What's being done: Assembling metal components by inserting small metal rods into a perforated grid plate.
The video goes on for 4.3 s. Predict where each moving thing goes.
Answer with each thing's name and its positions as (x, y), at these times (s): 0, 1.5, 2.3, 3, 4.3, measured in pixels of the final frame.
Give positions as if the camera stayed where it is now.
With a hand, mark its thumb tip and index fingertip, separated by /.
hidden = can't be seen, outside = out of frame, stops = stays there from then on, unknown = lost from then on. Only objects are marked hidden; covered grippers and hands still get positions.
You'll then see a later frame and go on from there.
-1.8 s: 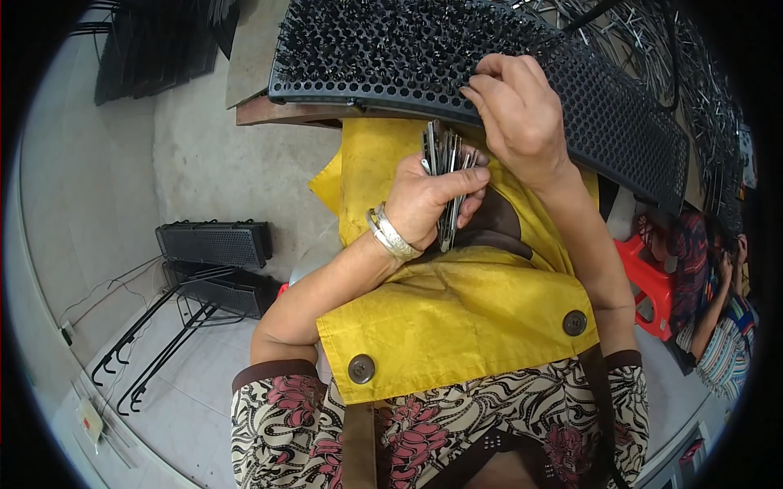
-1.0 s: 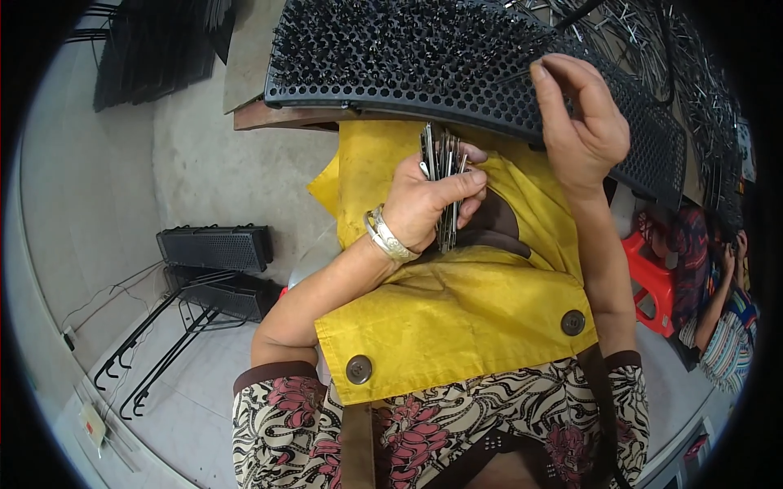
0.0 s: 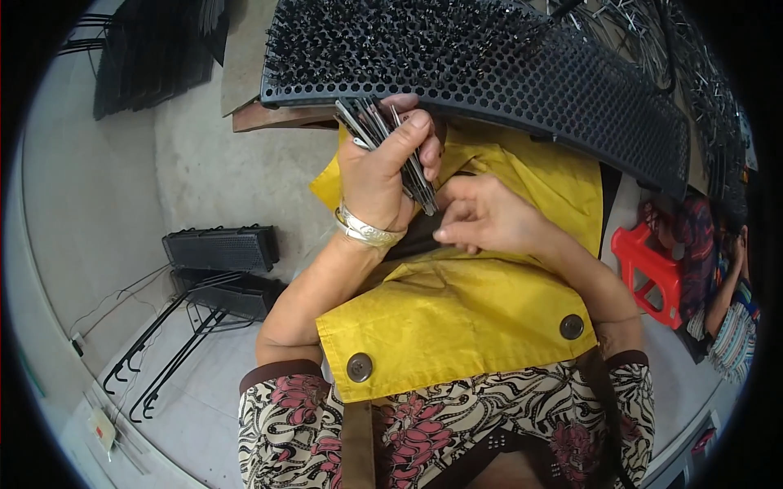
bundle of metal rods: (389, 149) (492, 202) (468, 193) (413, 166) (394, 172)
thin metal rod: hidden (502, 166) (527, 141) (462, 70) hidden
left hand: (426, 118)/(419, 102) (514, 226)/(510, 214) (495, 211)/(479, 219) (444, 170)/(443, 173) (428, 159)/(435, 165)
right hand: (440, 226)/(438, 215) (513, 169)/(505, 151) (551, 139)/(544, 132) (471, 79)/(469, 62) (482, 173)/(482, 168)

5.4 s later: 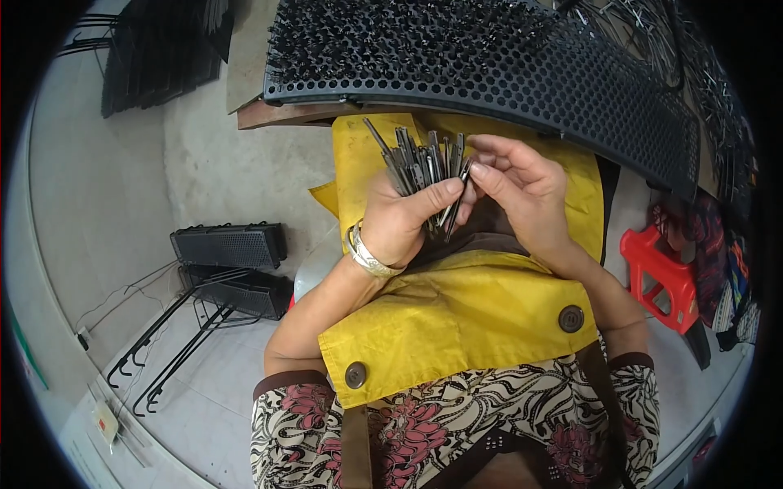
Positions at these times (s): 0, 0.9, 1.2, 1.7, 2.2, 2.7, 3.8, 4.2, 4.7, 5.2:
thin metal rod: (461, 189) (525, 131) (513, 68) hidden hidden hidden hidden hidden hidden hidden
thin metal rod: hidden (463, 174) (463, 172) (457, 169) (463, 195) (496, 71) hidden hidden hidden hidden
flat metal rod: hidden hidden hidden hidden hidden hidden (461, 155) (485, 171) (532, 45) (509, 31)
right hand: (478, 171)/(471, 153) (542, 123)/(553, 113) (539, 60)/(553, 58) (491, 123)/(492, 110) (482, 169)/(479, 160) (511, 65)/(524, 53) (475, 114)/(482, 104) (504, 134)/(498, 128) (551, 38)/(550, 28) (515, 32)/(521, 17)

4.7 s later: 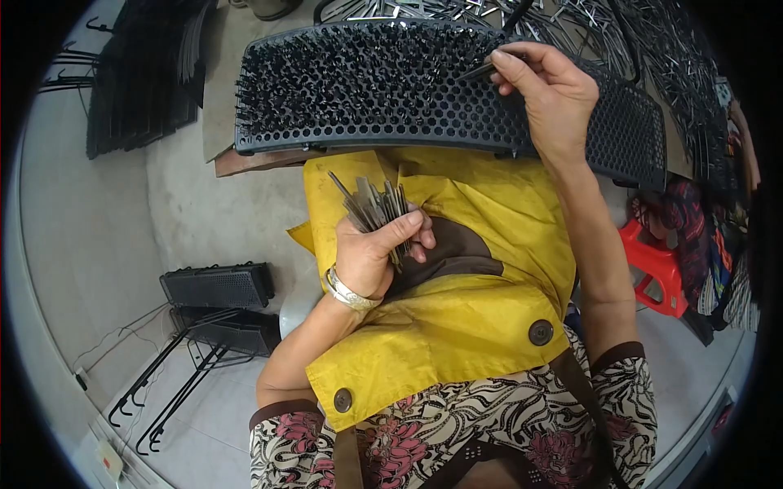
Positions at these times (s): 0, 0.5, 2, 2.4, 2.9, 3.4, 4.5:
flat metal rod: (481, 70) (456, 60) hidden hidden hidden hidden hidden
few flat metal rods: hidden hidden (503, 91) (495, 85) (496, 89) (417, 199) hidden
left hand: (416, 214)/(417, 213) (419, 213)/(418, 210) (418, 211)/(423, 209) (418, 213)/(423, 212) (414, 211)/(418, 208) (399, 201)/(413, 198) (413, 206)/(414, 205)
right hand: (497, 59)/(497, 49) (462, 60)/(467, 44) (530, 83)/(520, 75) (521, 76)/(516, 62) (520, 81)/(511, 64) (431, 262)/(418, 238) (507, 97)/(518, 83)

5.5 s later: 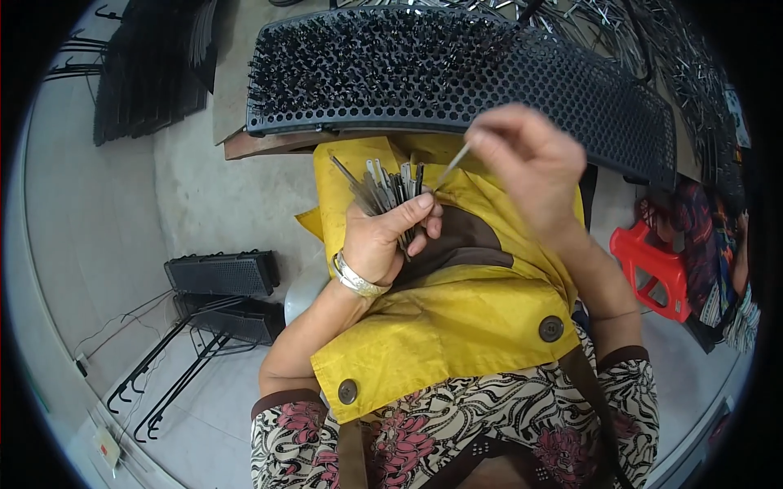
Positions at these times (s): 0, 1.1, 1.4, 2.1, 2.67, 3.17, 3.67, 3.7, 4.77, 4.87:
thin metal rod: hidden (444, 185) (504, 74) hidden hidden hidden hidden hidden hidden hidden
flat metal rod: hidden (423, 187) (421, 186) (428, 187) (472, 161) (508, 75) (486, 66) (484, 66) hidden hidden
left hand: (430, 197)/(429, 193) (442, 204)/(440, 199) (438, 202)/(438, 197) (443, 204)/(443, 201) (445, 210)/(448, 203) (443, 210)/(446, 204) (441, 208)/(444, 202) (441, 208)/(444, 202) (446, 203)/(450, 199) (441, 201)/(445, 197)
right hand: (474, 138)/(477, 128) (451, 172)/(452, 154) (524, 65)/(529, 52) (487, 87)/(480, 72) (501, 130)/(493, 128) (541, 60)/(535, 51) (501, 63)/(498, 56) (499, 64)/(496, 57) (463, 176)/(453, 173) (465, 173)/(455, 171)

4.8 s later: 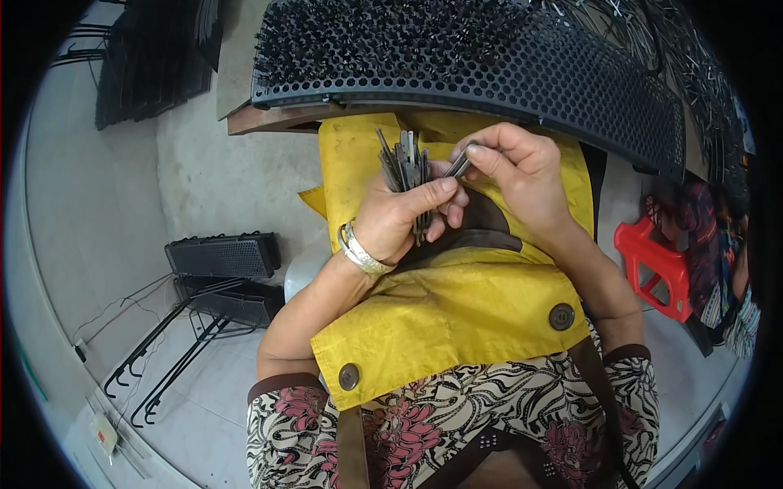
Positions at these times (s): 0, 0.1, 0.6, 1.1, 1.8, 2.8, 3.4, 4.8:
flat metal rod: (460, 165) (461, 162) (463, 167) (460, 172) (487, 153) (470, 57) hidden hidden
thin metal rod: hidden hidden hidden hidden (456, 166) (452, 158) (493, 62) hidden
thin metal rod: hidden hidden (451, 156) (456, 165) (445, 158) (441, 151) hidden (493, 57)
right hand: (470, 153)/(460, 150) (473, 150)/(462, 148) (467, 160)/(466, 142) (470, 163)/(467, 147) (506, 138)/(507, 127) (484, 70)/(483, 52) (517, 59)/(522, 45) (515, 59)/(515, 41)

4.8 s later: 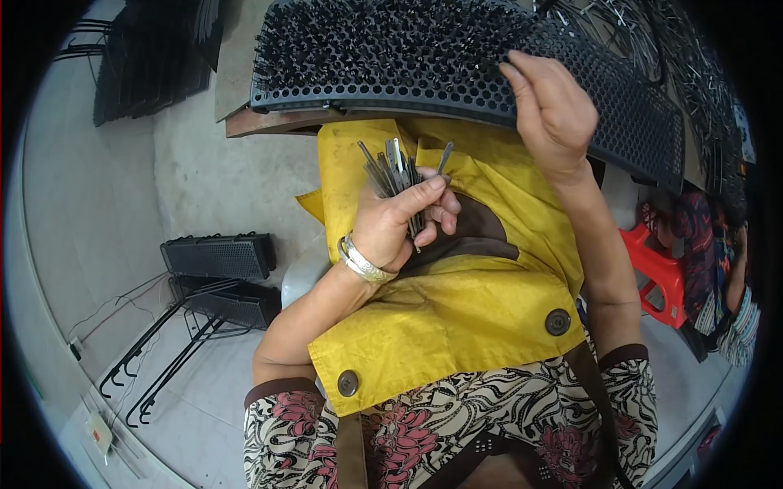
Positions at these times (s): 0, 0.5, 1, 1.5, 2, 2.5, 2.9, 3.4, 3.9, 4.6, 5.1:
bundle of metal rods: (398, 180) (406, 183) (409, 182) (422, 195) (405, 181) (405, 183) (406, 182) (408, 180) (403, 179) (477, 238) (596, 116)
flat metal rod: (444, 160) (466, 157) (484, 73) hidden hidden hidden hidden hidden hidden hidden hidden
few flat metal rods: hidden hidden hidden (433, 173) (463, 173) (502, 106) (494, 83) (476, 73) (474, 90) hidden hidden
left hand: (436, 178)/(440, 182) (447, 186)/(451, 187) (449, 191)/(455, 190) (462, 212)/(468, 205) (449, 192)/(447, 184) (449, 193)/(447, 187) (448, 190)/(448, 186) (448, 187)/(451, 186) (445, 189)/(449, 188) (506, 235)/(499, 221) (580, 116)/(582, 133)
right hand: (517, 68)/(517, 51) (476, 146)/(478, 126) (498, 81)/(498, 66) (455, 178)/(445, 169) (475, 154)/(473, 146) (527, 100)/(525, 79) (512, 84)/(509, 62) (491, 76)/(484, 63) (484, 99)/(483, 87) (463, 217)/(459, 192) (606, 226)/(642, 149)

